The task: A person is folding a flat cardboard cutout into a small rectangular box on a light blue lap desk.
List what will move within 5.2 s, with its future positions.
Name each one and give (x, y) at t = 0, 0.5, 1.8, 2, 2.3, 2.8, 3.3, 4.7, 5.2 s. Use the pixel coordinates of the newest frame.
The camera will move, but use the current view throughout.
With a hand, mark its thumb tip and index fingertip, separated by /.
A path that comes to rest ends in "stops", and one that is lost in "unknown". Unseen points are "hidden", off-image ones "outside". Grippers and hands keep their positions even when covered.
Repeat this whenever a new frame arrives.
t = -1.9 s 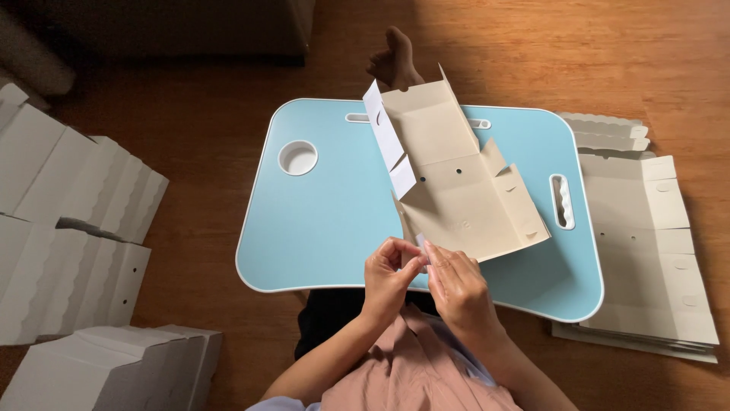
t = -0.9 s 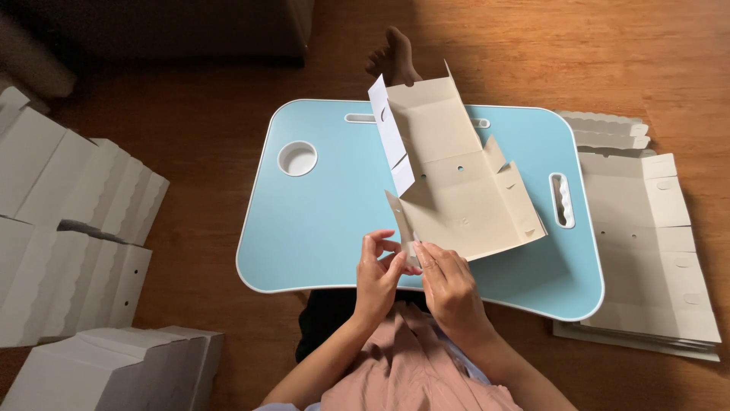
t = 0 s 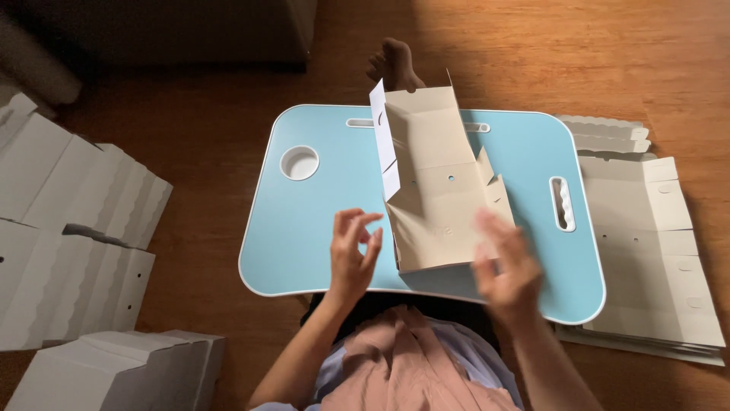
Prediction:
white and tan foldable cardboard box: (439, 183) (436, 181) (420, 184) (421, 179) (413, 188) stops
left hand: (381, 227)/(382, 214) (467, 136)/(458, 118) (460, 135)/(470, 124) (455, 136)/(467, 118) (463, 172)/(464, 171) (445, 189)/(462, 176) (448, 215)/(446, 202) (441, 220)/(451, 205) (453, 228)/(460, 215)
right hand: (482, 243)/(477, 223) (469, 198)/(490, 171) (450, 211)/(463, 229) (456, 210)/(469, 234) (457, 212)/(463, 232) (470, 208)/(472, 225) (465, 210)/(467, 220) (468, 208)/(470, 223) (464, 206)/(465, 215)

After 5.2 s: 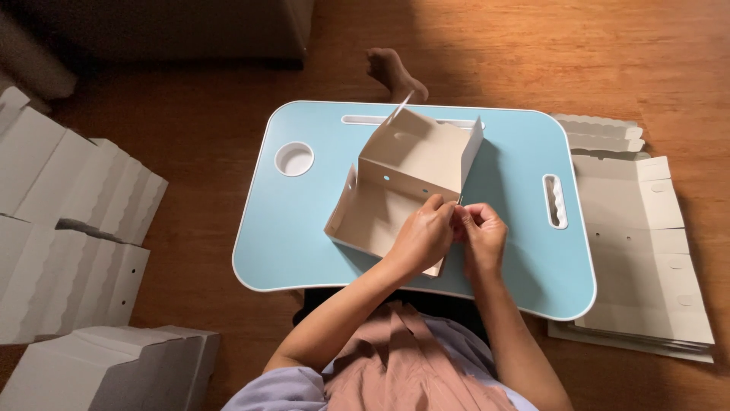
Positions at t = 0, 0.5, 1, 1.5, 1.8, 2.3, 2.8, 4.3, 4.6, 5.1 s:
white and tan foldable cardboard box: (407, 183) (409, 186) (420, 188) (430, 198) (432, 198) (433, 199) (437, 216) (436, 212) (442, 208) (442, 208)
left hand: (446, 226)/(453, 213) (408, 207)/(414, 160) (379, 203)/(358, 161) (397, 229)/(370, 186) (401, 233)/(377, 188) (394, 248)/(367, 193) (387, 253)/(361, 207) (395, 258)/(403, 243) stops
right hand: (458, 205)/(458, 213) (459, 209)/(465, 199) (477, 194)/(475, 178) (377, 199)/(378, 181) (372, 200)/(389, 199) (387, 222)/(379, 200) (399, 246)/(397, 238) (408, 242)/(400, 234) stops

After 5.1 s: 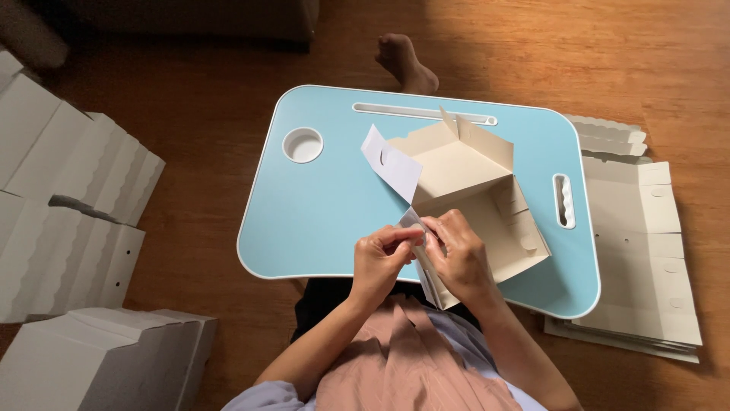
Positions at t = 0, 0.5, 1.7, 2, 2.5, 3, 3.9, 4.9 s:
white and tan foldable cardboard box: (462, 199) (459, 197) (446, 196) (448, 200) (444, 198) (441, 173) (449, 180) (401, 197)
left hand: (411, 244)/(420, 230) (410, 241)/(421, 228) (399, 228)/(382, 210) (399, 221)/(385, 207) (380, 184)/(361, 173) (396, 158)/(389, 135) (372, 149)/(345, 127) (456, 199)/(472, 196)
right hand: (427, 232)/(418, 221) (426, 233)/(417, 226) (412, 240)/(400, 227) (405, 246)/(397, 225) (524, 142)/(518, 139) (493, 152)/(502, 121) (477, 172)/(531, 138) (484, 205)/(492, 205)

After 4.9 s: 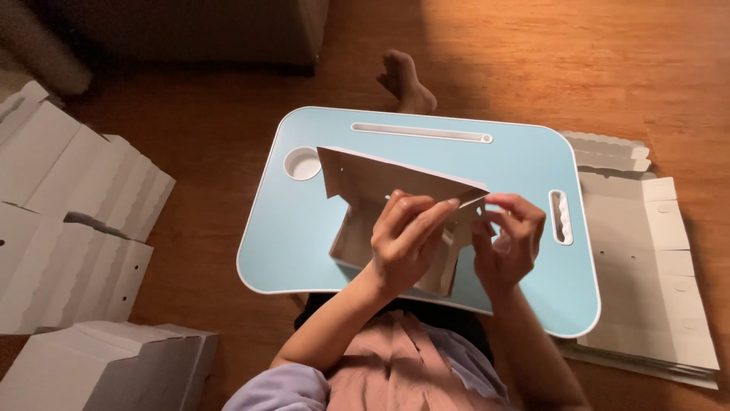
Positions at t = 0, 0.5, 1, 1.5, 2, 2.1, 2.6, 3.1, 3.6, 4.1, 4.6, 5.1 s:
white and tan foldable cardboard box: (394, 205) (390, 220) (396, 214) (397, 211) (401, 207) (401, 210) (401, 211) (402, 205) (402, 207) (400, 217) stops
left hand: (443, 207)/(458, 204) (454, 223)/(465, 216) (456, 223)/(468, 226) (448, 227)/(459, 235) (456, 228)/(463, 236) (456, 229)/(466, 238) (457, 226)/(464, 238) (455, 227)/(462, 233) (458, 227)/(466, 233) (458, 242)/(468, 242) (452, 245)/(463, 250) (454, 244)/(461, 254)
right hand: (476, 213)/(484, 213) (486, 217)/(487, 215) (473, 227)/(503, 218) (465, 229)/(494, 222) (469, 233)/(495, 229) (471, 230)/(496, 229) (469, 229)/(495, 232) (468, 233)/(489, 236) (475, 236)/(493, 239) (477, 237)/(492, 244) (474, 238)/(489, 245) (469, 240)/(485, 246)

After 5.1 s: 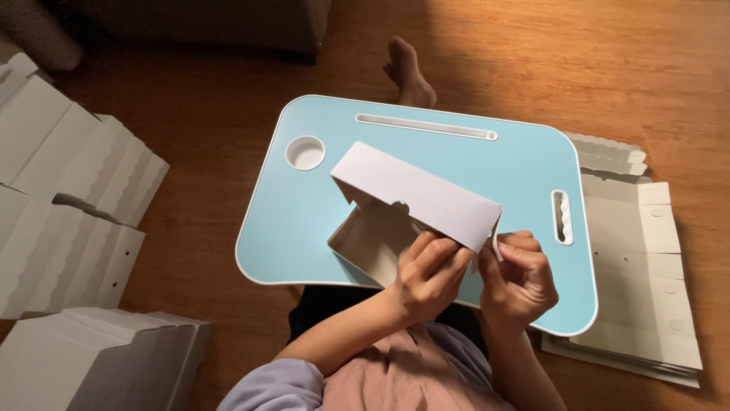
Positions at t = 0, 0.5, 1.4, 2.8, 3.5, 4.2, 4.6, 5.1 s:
white and tan foldable cardboard box: (406, 219) (406, 216) (400, 209) (447, 222) (490, 250) (494, 243) stops
left hand: (467, 247)/(473, 257) (463, 238)/(470, 253) (459, 231)/(469, 244) (395, 211)/(382, 162) (450, 256)/(455, 230) (440, 269)/(430, 266) (441, 261)/(433, 256) (436, 258)/(436, 237)
right hand: (477, 243)/(493, 249) (474, 243)/(489, 249) (474, 249)/(486, 248) (536, 217)/(550, 210) (464, 292)/(479, 258) (468, 265)/(473, 275) (455, 256)/(459, 256) (456, 251)/(458, 242)

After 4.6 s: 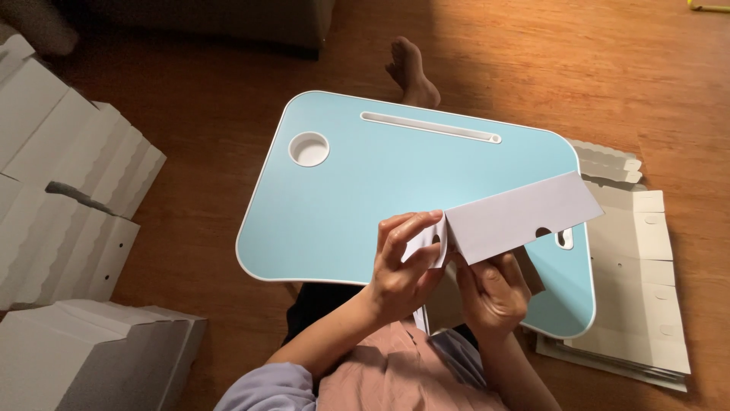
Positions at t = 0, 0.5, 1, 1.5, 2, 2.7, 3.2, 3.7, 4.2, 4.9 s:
left hand: (450, 261)/(442, 255) (444, 257)/(445, 237) (438, 242)/(440, 240) (439, 245)/(441, 242) (446, 243)/(439, 250) (441, 239)/(439, 246) (441, 239)/(440, 248) (444, 241)/(440, 250) (441, 236)/(442, 244) (452, 233)/(446, 239)
right hand: (461, 257)/(466, 256) (461, 252)/(465, 242) (463, 246)/(457, 252) (462, 246)/(462, 251) (458, 250)/(461, 268) (464, 262)/(465, 259) (459, 254)/(466, 264) (456, 248)/(469, 267) (457, 251)/(463, 263) (459, 251)/(452, 244)

